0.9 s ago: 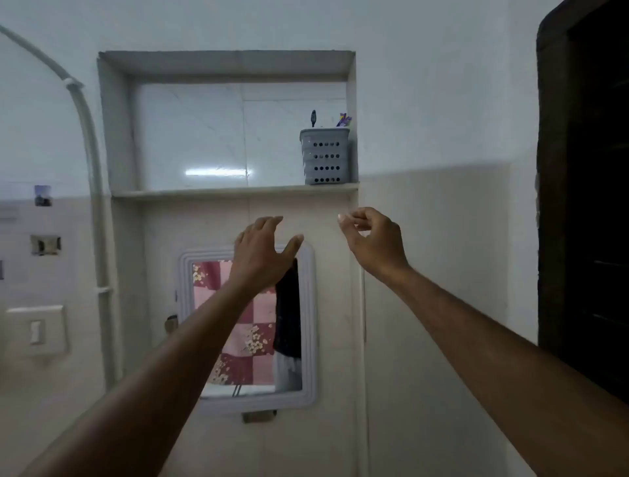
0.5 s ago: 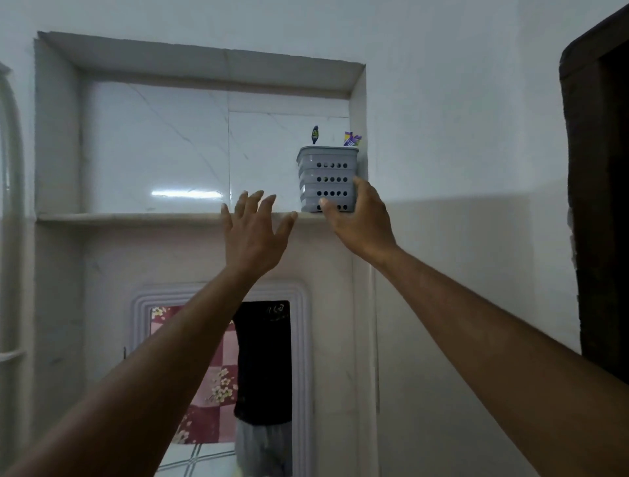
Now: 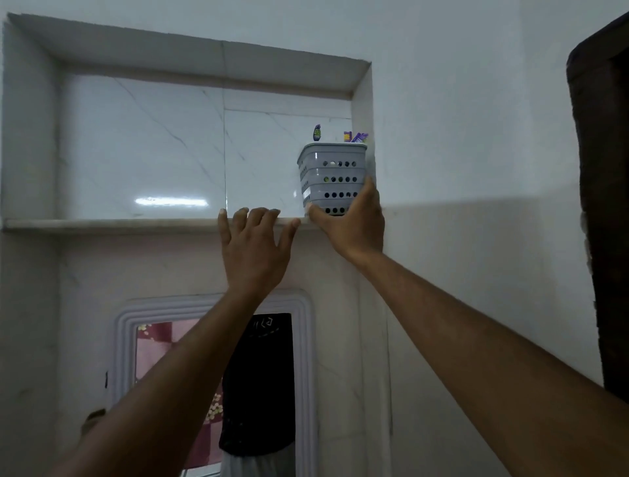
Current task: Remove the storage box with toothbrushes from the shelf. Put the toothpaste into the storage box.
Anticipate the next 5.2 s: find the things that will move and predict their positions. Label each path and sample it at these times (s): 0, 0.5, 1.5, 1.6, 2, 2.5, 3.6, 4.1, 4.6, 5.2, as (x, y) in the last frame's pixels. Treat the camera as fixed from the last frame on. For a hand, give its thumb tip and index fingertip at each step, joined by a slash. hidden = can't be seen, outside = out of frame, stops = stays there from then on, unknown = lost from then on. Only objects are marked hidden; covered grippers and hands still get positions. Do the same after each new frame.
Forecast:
gray perforated toothbrush storage box: (333, 179) (375, 245) outside outside outside outside outside outside outside outside
left hand: (293, 222)/(275, 216) (316, 270)/(291, 251) outside outside outside outside outside outside outside outside
right hand: (308, 204)/(364, 176) (340, 261)/(406, 216) outside outside outside outside outside outside outside outside

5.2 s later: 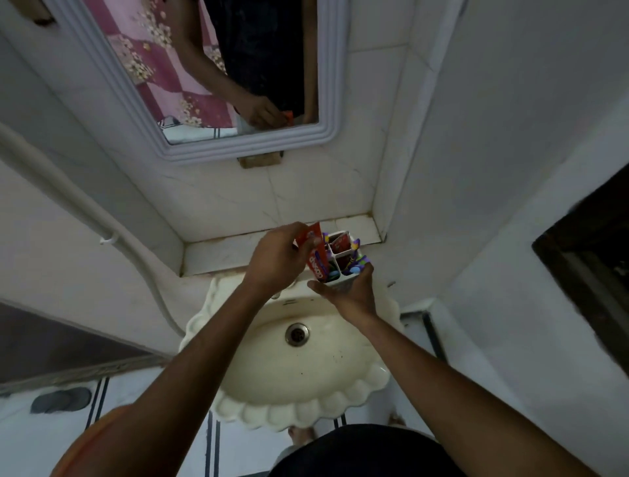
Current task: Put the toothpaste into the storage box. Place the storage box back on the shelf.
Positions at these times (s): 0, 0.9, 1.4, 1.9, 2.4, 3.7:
gray perforated toothbrush storage box: (339, 260) (334, 254) (353, 238) (396, 134) hidden hidden
red toothpaste tube with white cap: (340, 243) (334, 234) (354, 212) (402, 50) hidden hidden
flattened red toothpaste tube: (316, 253) (323, 260) (335, 224) (357, 65) hidden hidden
left hand: (315, 237)/(310, 237) (312, 244)/(306, 254) (305, 215)/(286, 200) (307, 105)/(281, 84) unknown
right hand: (308, 283)/(350, 265) (298, 283)/(353, 250) (323, 258)/(375, 224) (362, 120)/(439, 73) unknown

